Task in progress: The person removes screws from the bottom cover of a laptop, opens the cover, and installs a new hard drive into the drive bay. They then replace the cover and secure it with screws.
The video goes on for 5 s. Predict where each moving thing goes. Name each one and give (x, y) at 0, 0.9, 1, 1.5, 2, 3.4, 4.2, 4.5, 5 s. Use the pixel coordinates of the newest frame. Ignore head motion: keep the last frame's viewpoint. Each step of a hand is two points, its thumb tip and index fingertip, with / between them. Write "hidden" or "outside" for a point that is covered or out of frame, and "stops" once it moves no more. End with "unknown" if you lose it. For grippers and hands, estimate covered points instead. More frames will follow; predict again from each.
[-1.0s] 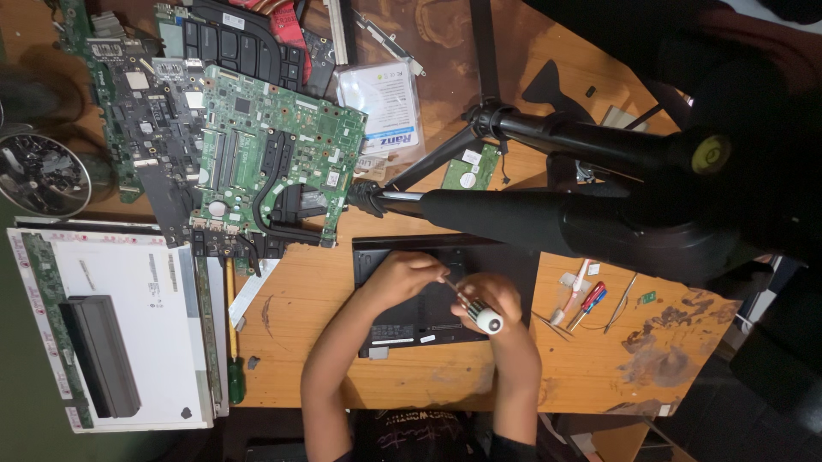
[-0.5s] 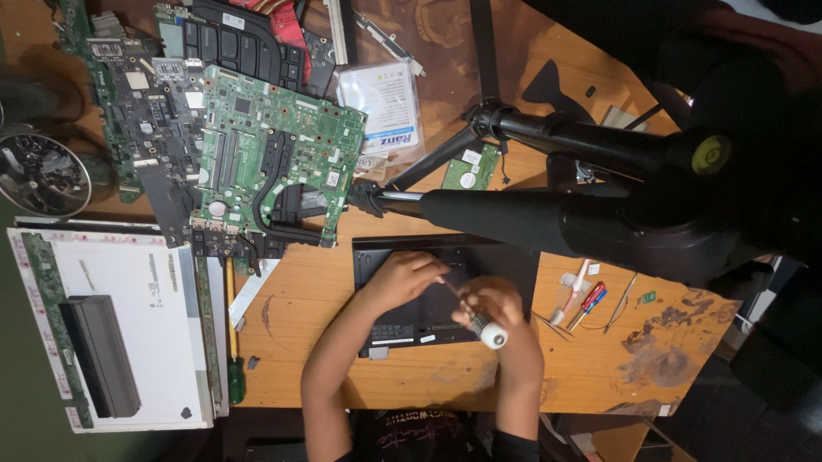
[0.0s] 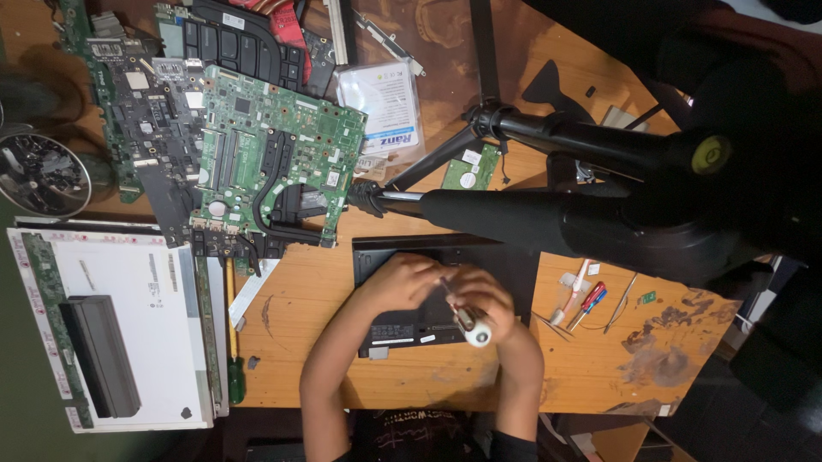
screwdriver with white, black and red handle: (465, 318) (476, 344) (471, 341) (475, 337) (463, 338) (484, 344) (472, 330) stops
left hand: (438, 284)/(449, 273) (443, 289)/(439, 284) (442, 287)/(439, 283) (445, 283)/(439, 285) (441, 284)/(439, 277) (432, 294)/(427, 291) (435, 284)/(439, 286) stops
right hand: (453, 330)/(460, 305) (436, 336)/(453, 308) (447, 358)/(449, 310) (433, 347)/(450, 323) (442, 329)/(454, 314) (452, 356)/(442, 333) (438, 319)/(435, 283) (438, 319)/(453, 315) (439, 316)/(457, 315)

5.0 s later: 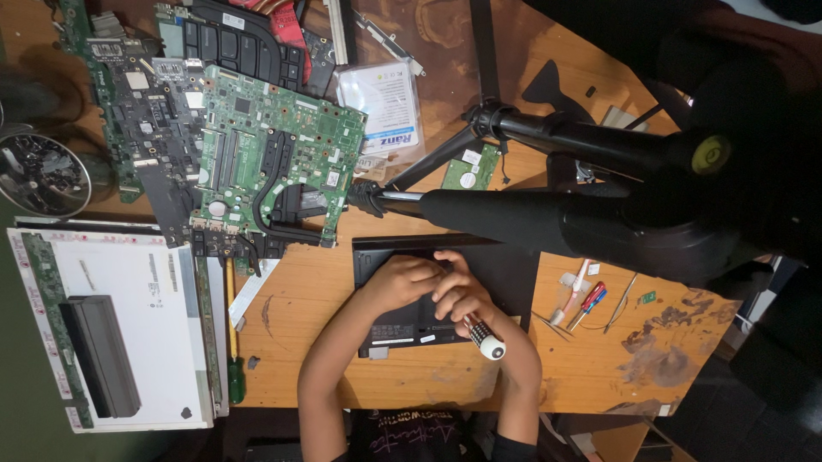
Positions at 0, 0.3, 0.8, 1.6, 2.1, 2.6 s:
screwdriver with white, black and red handle: (477, 329) (478, 322) (478, 313) (472, 322) (458, 329) (460, 336)
right hand: (439, 317)/(458, 316) (443, 320)/(462, 320) (451, 320)/(465, 320) (442, 320)/(456, 320) (441, 323)/(437, 314) (434, 325)/(444, 311)

